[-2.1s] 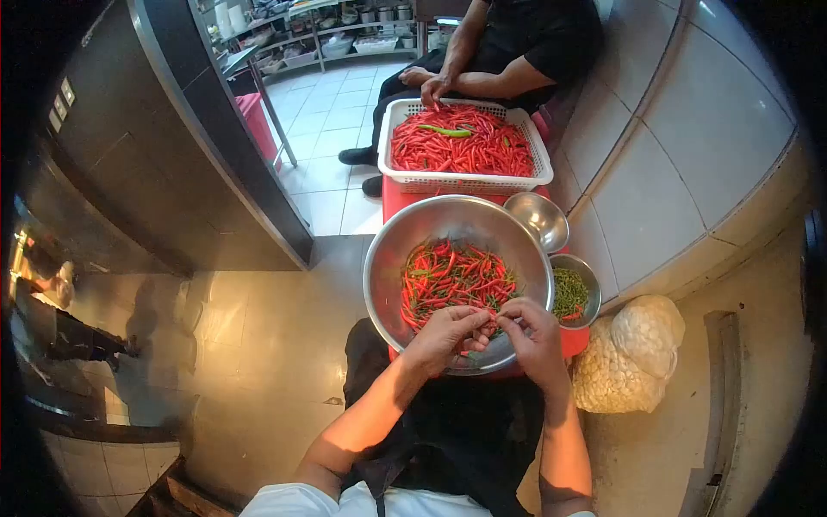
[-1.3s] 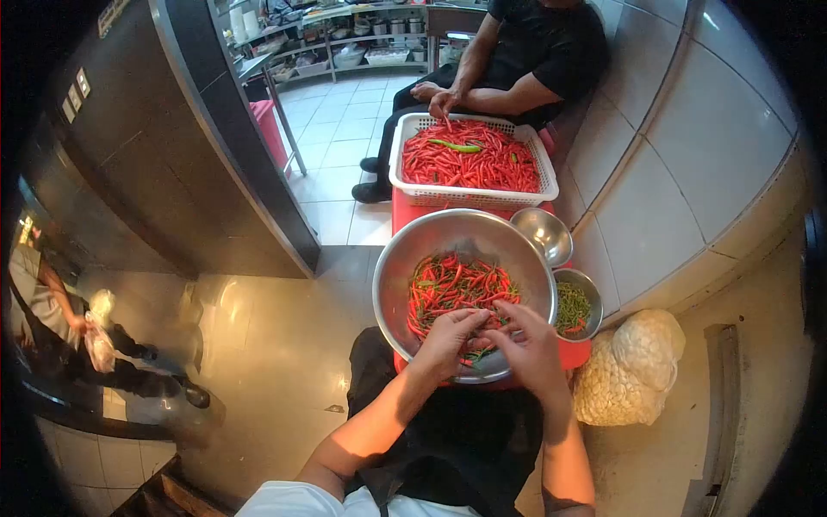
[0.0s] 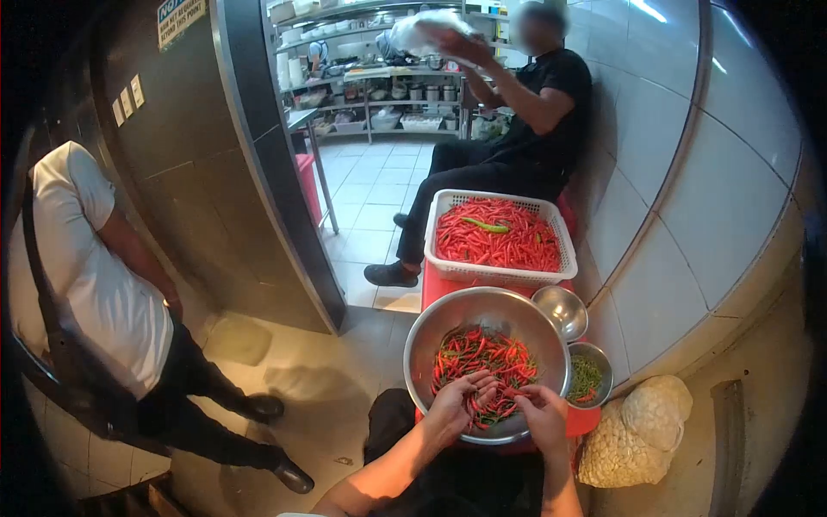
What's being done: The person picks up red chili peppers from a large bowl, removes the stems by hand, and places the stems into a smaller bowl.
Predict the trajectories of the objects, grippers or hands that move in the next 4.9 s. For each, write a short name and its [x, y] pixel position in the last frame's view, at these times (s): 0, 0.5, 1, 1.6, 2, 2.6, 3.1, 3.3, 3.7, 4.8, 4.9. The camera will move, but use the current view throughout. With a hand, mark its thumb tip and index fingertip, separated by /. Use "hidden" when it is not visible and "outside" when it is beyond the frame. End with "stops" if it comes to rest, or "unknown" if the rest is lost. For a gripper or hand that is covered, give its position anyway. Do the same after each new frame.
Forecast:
handful of red chili peppers: [486, 392] [476, 393] [483, 384] [490, 386] [491, 385] [524, 391] [596, 413] [584, 413] [541, 401] [513, 393] [513, 395]
left hand: [475, 386]/[487, 373] [475, 385]/[485, 372] [479, 374]/[487, 358] [490, 374]/[496, 361] [488, 373]/[496, 362] [473, 357]/[497, 355] [604, 338]/[587, 341] [582, 374]/[580, 371] [533, 396]/[535, 388] [508, 392]/[512, 386] [508, 392]/[511, 386]
right hand: [519, 398]/[521, 392] [548, 304]/[546, 306] [484, 400]/[490, 386] [493, 393]/[494, 389] [493, 389]/[492, 384] [525, 393]/[519, 387] [601, 423]/[596, 415] [589, 417]/[584, 411] [541, 403]/[534, 401] [524, 401]/[522, 392] [525, 400]/[523, 391]

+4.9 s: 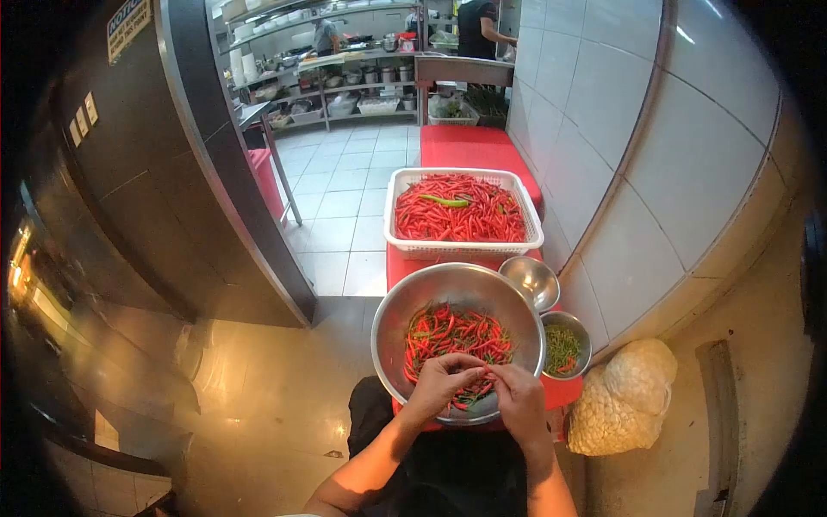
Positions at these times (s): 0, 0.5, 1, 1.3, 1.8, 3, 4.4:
handful of red chili peppers: [486, 372] [481, 378] [472, 366] [460, 214] hidden hidden hidden
left hand: [480, 370]/[483, 364] [475, 372]/[479, 372] [474, 357]/[477, 353] [460, 208]/[455, 214] [448, 348]/[445, 342] [460, 368]/[461, 364] [464, 375]/[466, 366]
right hand: [498, 378]/[495, 368] [496, 378]/[490, 382] [562, 342]/[565, 337] [521, 368]/[522, 362] [485, 388]/[487, 384] [471, 363]/[469, 359] [477, 367]/[472, 362]

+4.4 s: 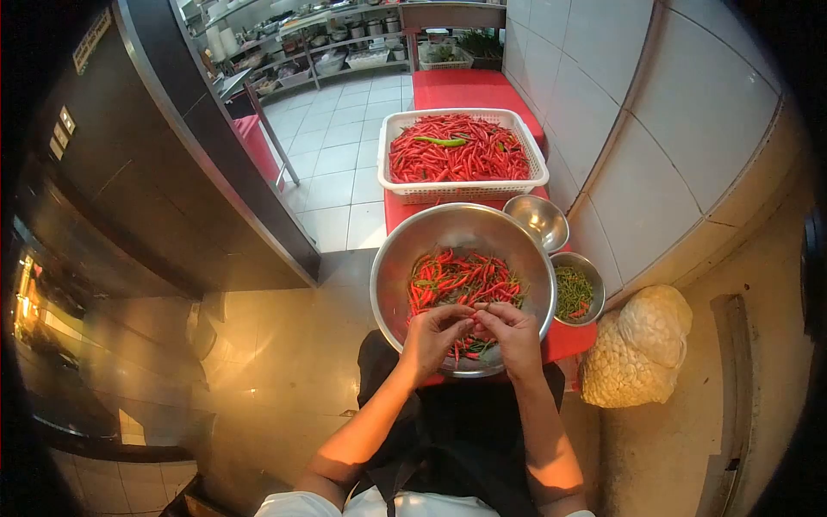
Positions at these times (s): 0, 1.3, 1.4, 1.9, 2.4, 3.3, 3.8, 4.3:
left hand: [469, 323]/[471, 313] [461, 321]/[468, 314] [456, 320]/[464, 313] [458, 301]/[463, 295] [457, 245]/[453, 253] [447, 331]/[444, 325] [476, 322]/[474, 311] [469, 317]/[474, 307]
right hand: [483, 313]/[477, 308] [489, 331]/[482, 335] [492, 334]/[485, 338] [584, 295]/[590, 284] [508, 330]/[509, 323] [502, 334]/[505, 330] [484, 318]/[488, 297] [488, 314]/[486, 306]

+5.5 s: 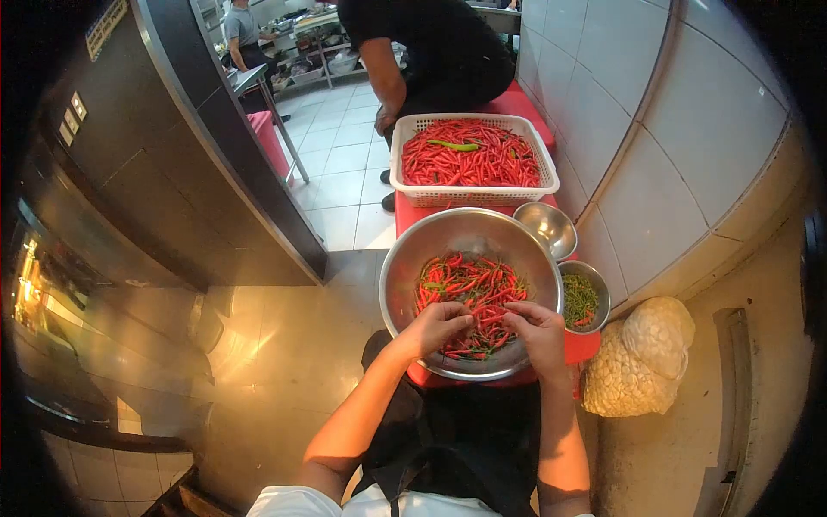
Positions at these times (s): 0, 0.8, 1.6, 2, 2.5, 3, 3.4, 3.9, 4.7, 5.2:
left hand: [471, 319]/[474, 326] [492, 320]/[494, 320] [487, 321]/[491, 315] [487, 319]/[490, 312] [481, 320]/[485, 313] [479, 318]/[481, 306] [482, 322]/[487, 311] [467, 308]/[471, 300] [474, 324]/[477, 306] [472, 328]/[478, 313]
right hand: [509, 315]/[507, 306] [502, 328]/[497, 317] [504, 319]/[501, 320] [506, 317]/[501, 320] [514, 313]/[507, 317] [502, 318]/[497, 322] [505, 319]/[501, 323] [579, 294]/[569, 294] [493, 320]/[491, 317] [496, 329]/[492, 316]

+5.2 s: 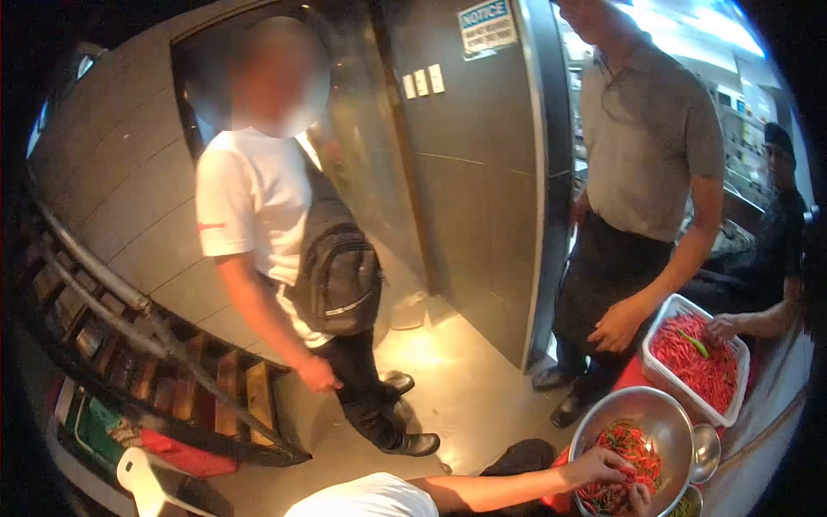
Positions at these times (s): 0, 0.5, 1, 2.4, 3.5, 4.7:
handful of red chili peppers: [627, 474] [621, 457] [632, 461] hidden hidden hidden
handful of red chili peppers: hidden hidden hidden hidden [619, 478] [633, 456]
left hand: [623, 478]/[633, 471] [619, 467]/[630, 460] [630, 460]/[636, 458] [592, 489]/[588, 484] [612, 478]/[617, 474] [635, 457]/[641, 447]
right hand: [628, 492]/[632, 483] [654, 501]/[657, 498] outside [609, 502]/[609, 502] [623, 491]/[620, 494] [641, 482]/[635, 477]

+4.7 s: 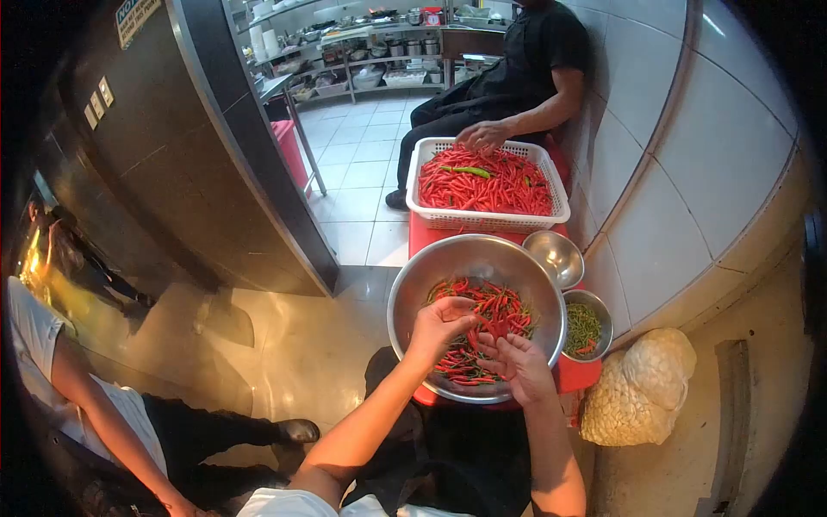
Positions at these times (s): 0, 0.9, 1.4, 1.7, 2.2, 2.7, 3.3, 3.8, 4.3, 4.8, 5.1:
handful of red chili peppers: [470, 318] [492, 341] [491, 343] [487, 339] [486, 339] [484, 340] [489, 337] [478, 347] [489, 353] [481, 353] [479, 361]
left hand: [473, 318]/[473, 303] [491, 338]/[489, 339] [492, 350]/[495, 341] [485, 339]/[490, 344] [485, 342]/[488, 346] [487, 343]/[486, 346] [493, 342]/[496, 339] [487, 345]/[490, 348] [493, 357]/[495, 361] [491, 361]/[490, 364] [488, 370]/[488, 370]
right hand: [502, 338]/[491, 336] [499, 351]/[499, 350] [501, 346]/[500, 353] [502, 341]/[499, 338] [501, 341]/[501, 335] [501, 343]/[501, 338] [507, 345]/[507, 348] [583, 316]/[584, 312] [500, 345]/[497, 347] [495, 352]/[495, 346] [491, 355]/[490, 357]

